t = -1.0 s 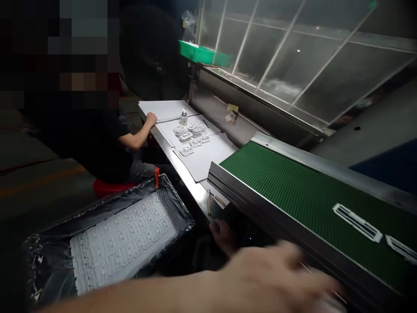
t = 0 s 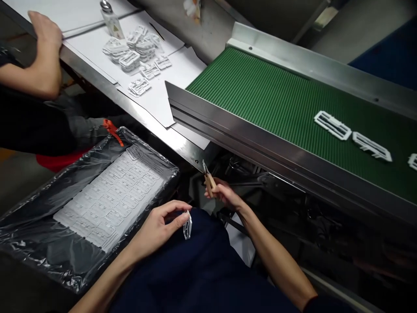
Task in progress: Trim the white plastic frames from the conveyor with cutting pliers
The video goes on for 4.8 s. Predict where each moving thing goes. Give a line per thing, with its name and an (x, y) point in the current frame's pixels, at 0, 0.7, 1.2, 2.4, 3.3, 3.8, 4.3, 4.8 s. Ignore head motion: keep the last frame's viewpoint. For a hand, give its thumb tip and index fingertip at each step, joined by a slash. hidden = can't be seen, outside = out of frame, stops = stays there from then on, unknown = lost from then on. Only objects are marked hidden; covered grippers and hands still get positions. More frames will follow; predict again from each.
white plastic frame: (188, 225) (199, 225) (199, 227) (206, 209) hidden hidden (264, 188) (233, 190)
cutting pliers with beige handles: (209, 179) (226, 215) (224, 218) (232, 209) (309, 225) hidden outside (259, 210)
left hand: (189, 215)/(192, 209) (204, 210)/(204, 216) (205, 211)/(198, 218) (211, 190)/(222, 197) unknown
right hand: (212, 189)/(204, 184) (235, 229)/(227, 208) (237, 232)/(226, 210) (236, 216)/(235, 204) (329, 249)/(351, 247) unknown

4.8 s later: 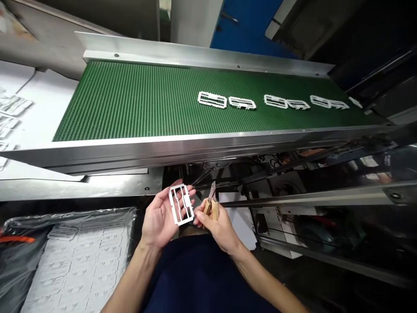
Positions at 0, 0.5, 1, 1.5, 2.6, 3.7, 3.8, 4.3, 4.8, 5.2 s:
white plastic frame: (181, 204) (178, 209) (183, 211) (174, 213) (157, 222) (171, 259) (171, 257) (174, 253) (155, 261) (156, 243)
white plastic frame: (212, 100) (212, 100) (212, 100) (212, 100) (214, 98) (186, 234) (186, 232) (190, 234) (187, 219) (188, 221)
cutting pliers with beige handles: (212, 203) (206, 203) (202, 203) (227, 103) (224, 65) (203, 187) (207, 190) (196, 202) (204, 192) (205, 198)
left hand: (171, 191)/(182, 181) (166, 194)/(178, 182) (175, 197)/(173, 203) (162, 200)/(164, 205) (134, 210)/(147, 216) (180, 225)/(190, 219) (178, 224)/(188, 218) (186, 218)/(194, 218) (168, 231)/(172, 231) (171, 230)/(172, 235)
right hand: (198, 212)/(202, 210) (191, 217)/(197, 213) (194, 218)/(199, 213) (222, 117)/(234, 115) (218, 96)/(222, 86) (200, 211)/(200, 201) (204, 211)/(204, 203) (195, 216)/(195, 208) (194, 206)/(199, 201) (195, 209)/(199, 207)

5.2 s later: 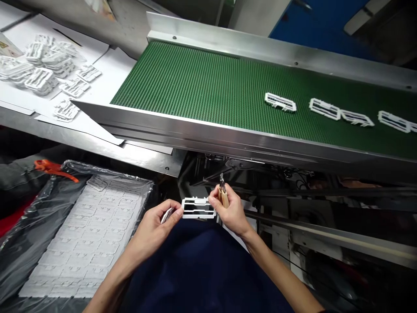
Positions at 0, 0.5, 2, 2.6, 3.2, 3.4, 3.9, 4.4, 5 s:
white plastic frame: (167, 216) (164, 214) (166, 230) (171, 231) (172, 233) (174, 235) (176, 226) (173, 219) (187, 222)
white plastic frame: (199, 208) (200, 212) (199, 224) (200, 227) (201, 229) (201, 229) (200, 220) (196, 223) (204, 238)
cutting pliers with beige handles: (222, 191) (221, 191) (209, 200) (206, 203) (207, 204) (209, 203) (211, 201) (208, 203) (230, 210)
left hand: (183, 210)/(182, 215) (179, 209)/(179, 217) (185, 225)/(193, 216) (190, 227)/(198, 220) (191, 229)/(201, 223) (191, 230)/(200, 227) (188, 225)/(193, 217) (186, 215)/(186, 221) (203, 221)/(200, 228)
right hand: (210, 198)/(214, 198) (209, 201)/(215, 200) (200, 217)/(202, 211) (199, 219)/(200, 212) (199, 220)/(202, 213) (200, 219)/(203, 213) (203, 215)/(205, 209) (198, 218)/(200, 212) (220, 225)/(218, 214)

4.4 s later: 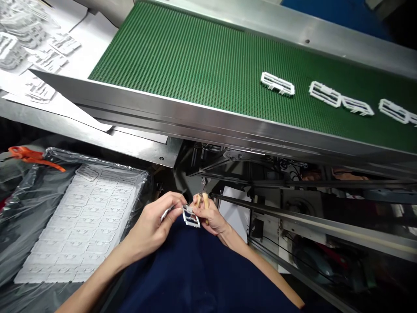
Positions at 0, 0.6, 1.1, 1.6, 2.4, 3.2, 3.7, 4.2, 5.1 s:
white plastic frame: (166, 213) (182, 215) (195, 212) (199, 212) (190, 215) (186, 214) (186, 218) (185, 219) (182, 211)
white plastic frame: (191, 217) (200, 231) (207, 231) (209, 231) (208, 219) (191, 211) (190, 216) (189, 217) (188, 206)
cutting pliers with beige handles: (204, 195) (227, 203) (226, 220) (227, 220) (217, 210) (221, 199) (220, 203) (220, 205) (228, 183)
left hand: (180, 209)/(180, 215) (198, 214)/(195, 220) (210, 213)/(204, 220) (211, 215)/(207, 220) (211, 205)/(212, 203) (191, 188)/(203, 194) (192, 194)/(202, 199) (191, 197)/(201, 201) (187, 185)/(199, 185)
right hand: (193, 210)/(196, 204) (217, 218)/(215, 206) (237, 223)/(233, 217) (244, 221)/(238, 217) (203, 229)/(209, 214) (223, 204)/(224, 197) (224, 207)/(226, 203) (225, 209)/(229, 206) (225, 190)/(226, 184)

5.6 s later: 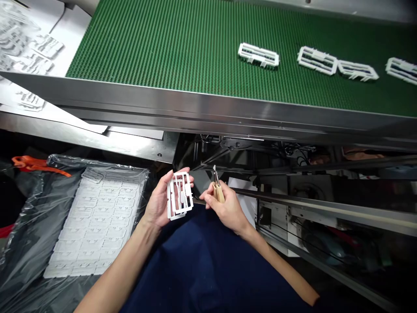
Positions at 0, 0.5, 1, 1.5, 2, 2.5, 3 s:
white plastic frame: (175, 200) (173, 200) (174, 201) (103, 232) (106, 261) (108, 284) (94, 224)
white plastic frame: (182, 192) (180, 192) (181, 195) (104, 226) hidden hidden hidden
cutting pliers with beige handles: (217, 186) (209, 190) (205, 193) (194, 196) (163, 194) (157, 193) (156, 184)
left hand: (174, 174)/(187, 169) (170, 174)/(183, 169) (166, 173)/(185, 171) (103, 216)/(106, 214) (114, 259)/(112, 262) (121, 258)/(120, 258) (93, 216)/(95, 218)
right hand: (206, 194)/(210, 194) (196, 202)/(201, 200) (191, 208)/(197, 203) (181, 204)/(189, 200) (150, 202)/(167, 191) (147, 202)/(161, 190) (142, 187)/(161, 179)

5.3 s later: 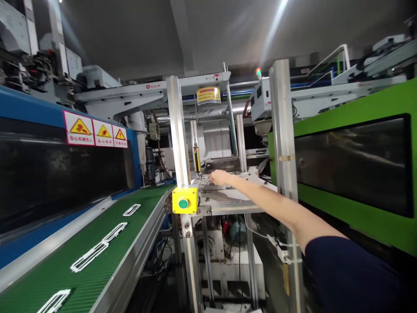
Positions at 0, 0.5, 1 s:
cutting pliers with beige handles: (206, 177) (208, 184) (207, 167)
right hand: (210, 183)/(211, 181) (207, 184)/(213, 185) (203, 174)/(203, 173)

